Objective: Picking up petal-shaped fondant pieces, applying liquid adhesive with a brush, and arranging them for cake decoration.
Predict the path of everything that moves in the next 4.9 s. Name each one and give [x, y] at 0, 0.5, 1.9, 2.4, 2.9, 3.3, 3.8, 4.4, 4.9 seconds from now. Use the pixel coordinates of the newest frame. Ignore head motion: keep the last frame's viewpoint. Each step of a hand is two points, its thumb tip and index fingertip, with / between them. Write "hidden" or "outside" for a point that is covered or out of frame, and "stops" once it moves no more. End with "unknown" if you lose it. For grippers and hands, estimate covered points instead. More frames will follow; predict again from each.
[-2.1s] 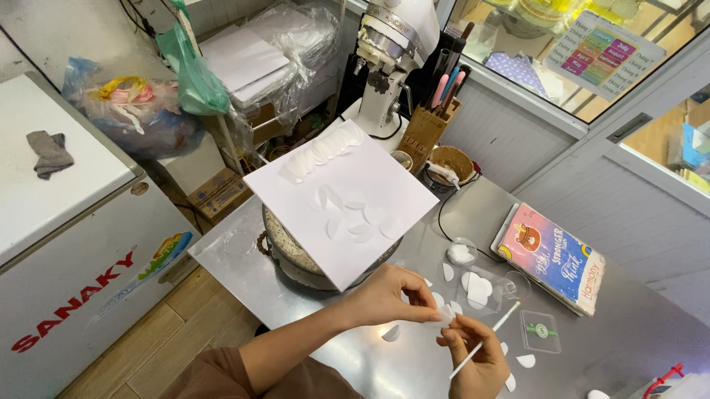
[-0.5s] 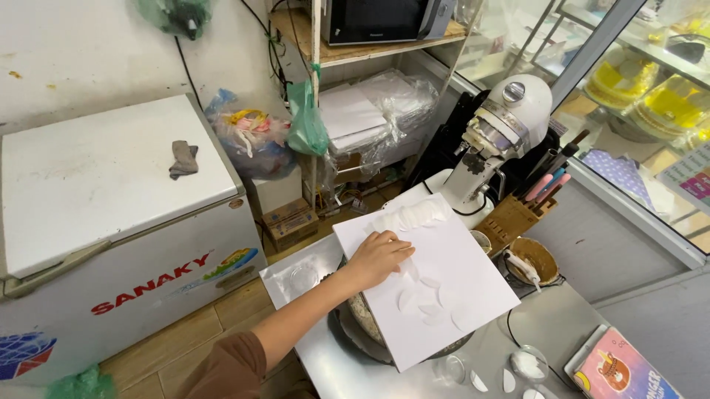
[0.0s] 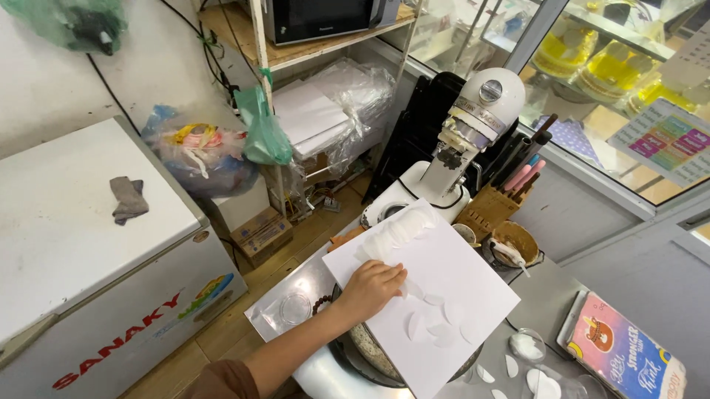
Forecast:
white fondant petal: [415, 326] [418, 333] outside [461, 376] [472, 388] [471, 388] [470, 384] stops
white fondant petal: [440, 334] [440, 334] [469, 347] [473, 371] [479, 385] [478, 385] [477, 383] stops
left hand: [400, 296]/[404, 273] [417, 319]/[413, 311] [460, 349]/[465, 340] [465, 360]/[484, 349] [461, 394]/[500, 369] [467, 384]/[495, 375] [465, 366]/[492, 366] [471, 367]/[495, 360] [477, 366]/[494, 363]

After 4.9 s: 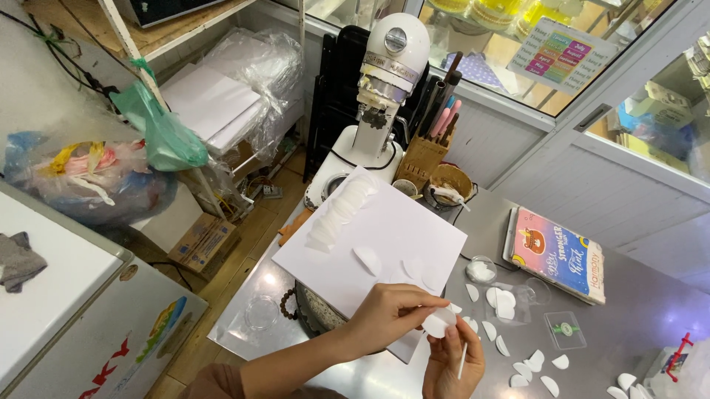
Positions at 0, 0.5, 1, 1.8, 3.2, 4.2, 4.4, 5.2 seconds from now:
thin white brush: [465, 347] [461, 349] [466, 350] [497, 366] [471, 361] [507, 373] [496, 367] [524, 339]
white fondant petal: [438, 323] [433, 324] [432, 327] [431, 363] [434, 370] [433, 348] [436, 353] [390, 312]
white fondant petal: [443, 317] [439, 319] [437, 322] [431, 363] [434, 370] [433, 348] [436, 353] [390, 312]
left hand: [433, 310]/[447, 302] [427, 311]/[444, 305] [423, 317]/[442, 305] [430, 350]/[432, 341] [418, 385]/[432, 358] [414, 350]/[434, 329] [416, 357]/[437, 334] [377, 317]/[394, 301]
right hand: [453, 330]/[457, 319] [448, 332]/[446, 324] [447, 336]/[447, 329] [444, 378]/[443, 364] [448, 362]/[443, 357] [442, 377]/[458, 372] [431, 369]/[452, 377] [505, 319]/[500, 318]

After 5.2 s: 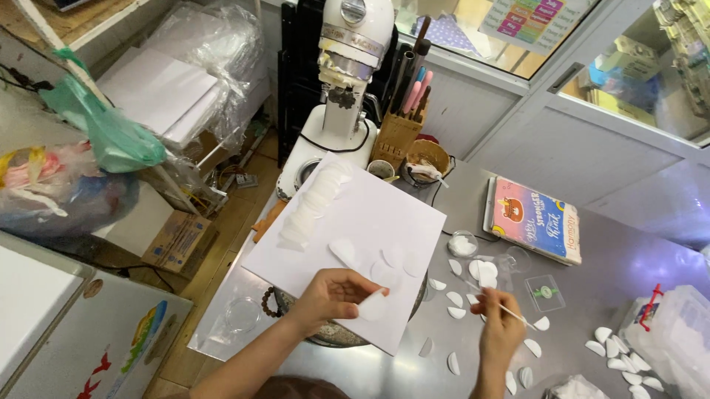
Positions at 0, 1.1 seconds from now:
thin white brush: [510, 311] [435, 362]
white fondant petal: [373, 306] [417, 348]
white fondant petal: [373, 306] [417, 348]
left hand: [359, 314]/[376, 293] [399, 344]/[414, 332]
right hand: [491, 293]/[485, 292] [459, 379]/[458, 370]

